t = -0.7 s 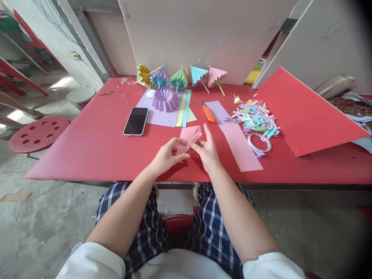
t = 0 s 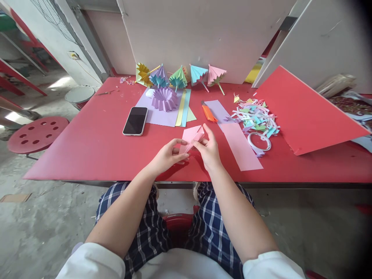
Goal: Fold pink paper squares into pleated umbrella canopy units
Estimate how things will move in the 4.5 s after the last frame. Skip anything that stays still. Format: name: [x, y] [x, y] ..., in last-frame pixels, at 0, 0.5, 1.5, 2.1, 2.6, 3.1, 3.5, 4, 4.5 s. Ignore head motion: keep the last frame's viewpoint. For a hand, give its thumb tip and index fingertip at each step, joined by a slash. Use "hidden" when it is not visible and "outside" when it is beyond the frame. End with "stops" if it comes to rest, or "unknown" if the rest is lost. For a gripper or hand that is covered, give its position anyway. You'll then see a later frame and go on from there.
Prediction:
folded pink paper: [192, 136] [192, 139] [186, 151] stops
left hand: [189, 153]/[187, 145] [185, 153]/[185, 148] [174, 157]/[174, 160] [175, 156]/[171, 160] [167, 155]/[165, 159] [169, 157]/[165, 162] [168, 156]/[163, 162] [167, 158]/[161, 163] [194, 177]/[188, 158]
right hand: [193, 140]/[204, 124] [197, 142]/[197, 140] [189, 155]/[191, 160] [187, 154]/[189, 156] stops

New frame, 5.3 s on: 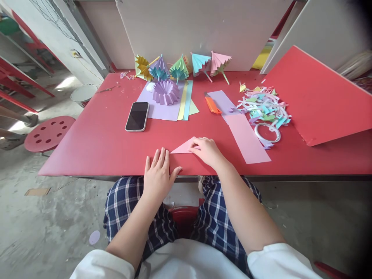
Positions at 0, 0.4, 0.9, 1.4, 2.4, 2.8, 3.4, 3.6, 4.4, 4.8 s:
folded pink paper: [187, 146] [187, 145] [187, 146] [188, 144] [194, 144] stops
left hand: [179, 168]/[169, 151] [191, 174]/[183, 152] [187, 171]/[179, 150] [191, 169]/[182, 147] [200, 179]/[194, 151] [202, 180]/[196, 151] unknown
right hand: [189, 148]/[191, 150] [190, 148]/[192, 150] [190, 148]/[193, 151] [191, 148]/[192, 150] [199, 148]/[201, 147] [201, 148]/[204, 150] [202, 147]/[206, 151] [202, 147]/[206, 152] [209, 147]/[205, 147] [210, 148]/[204, 148]

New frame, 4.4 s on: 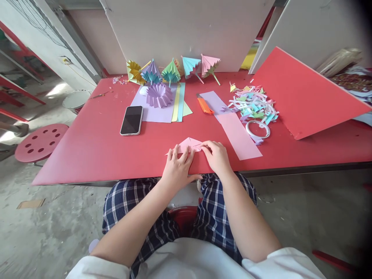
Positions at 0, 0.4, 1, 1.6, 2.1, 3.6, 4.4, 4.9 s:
left hand: [202, 178]/[195, 150] [207, 179]/[200, 151] [202, 176]/[192, 149] [186, 176]/[177, 151] unknown
right hand: [203, 146]/[200, 147] [204, 147]/[198, 147] [196, 161]/[188, 149] [195, 161]/[190, 149] [201, 159]/[196, 150] [198, 158]/[190, 152] [208, 158]/[199, 152] [201, 180]/[194, 175]

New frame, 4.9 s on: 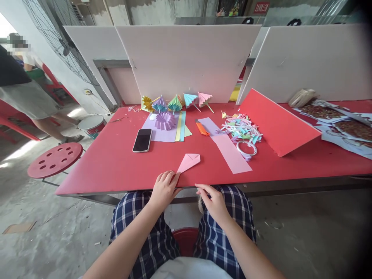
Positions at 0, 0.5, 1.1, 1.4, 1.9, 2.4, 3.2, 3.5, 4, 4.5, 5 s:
folded pink paper: [189, 161] [202, 169] [199, 134] [199, 136] [201, 135] [199, 136] [195, 141] [193, 142] [186, 143] [186, 142] [190, 142]
left hand: [182, 187]/[181, 174] [183, 187]/[188, 185] [188, 149]/[182, 141] [185, 149]/[182, 141] [185, 152]/[183, 142] [185, 153]/[182, 142] [189, 153]/[186, 147] [192, 154]/[191, 152] [188, 151]/[188, 153] [186, 149]/[189, 153] [186, 153]/[189, 150]
right hand: [201, 190]/[195, 186] [197, 174]/[191, 184] [194, 141]/[193, 147] [195, 141]/[194, 149] [195, 141]/[195, 149] [194, 142]/[193, 150] [197, 141]/[199, 146] [196, 142]/[198, 148] [204, 137]/[201, 138] [198, 140]/[198, 142] [190, 146]/[193, 143]

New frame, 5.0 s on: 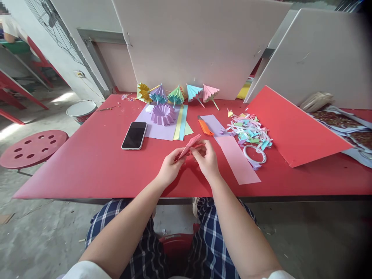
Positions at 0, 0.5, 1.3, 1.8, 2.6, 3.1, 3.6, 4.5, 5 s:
left hand: [186, 157]/[189, 153] [187, 155]/[188, 156] [185, 157]/[180, 142] [181, 155]/[183, 146] [185, 158]/[185, 152] [179, 152]/[179, 149] [173, 151]/[178, 148] [173, 148]/[180, 150] [181, 157]/[184, 150]
right hand: [191, 148]/[195, 145] [192, 149]/[196, 144] [191, 154]/[188, 153] [190, 155]/[188, 152] [189, 155]/[187, 149] [193, 151]/[192, 147] [196, 150]/[195, 146] [194, 154]/[193, 150] [197, 147]/[194, 141]

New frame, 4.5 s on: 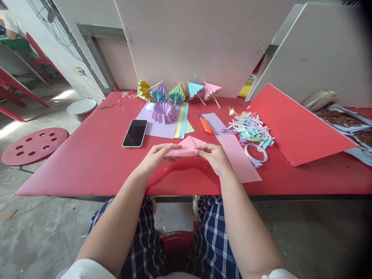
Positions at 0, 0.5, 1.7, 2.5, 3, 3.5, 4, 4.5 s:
left hand: [175, 146]/[182, 148] [182, 155]/[185, 148] [182, 155]/[184, 142] [186, 159]/[187, 142] [186, 159]/[186, 143] [185, 154]/[185, 143] [186, 153]/[182, 141] [187, 152]/[189, 153]
right hand: [195, 152]/[194, 148] [198, 145]/[195, 139] [189, 156]/[191, 150] [189, 155]/[189, 153] [189, 154]/[190, 154] [193, 145]/[199, 139] [191, 146]/[188, 147] [191, 145]/[191, 152]

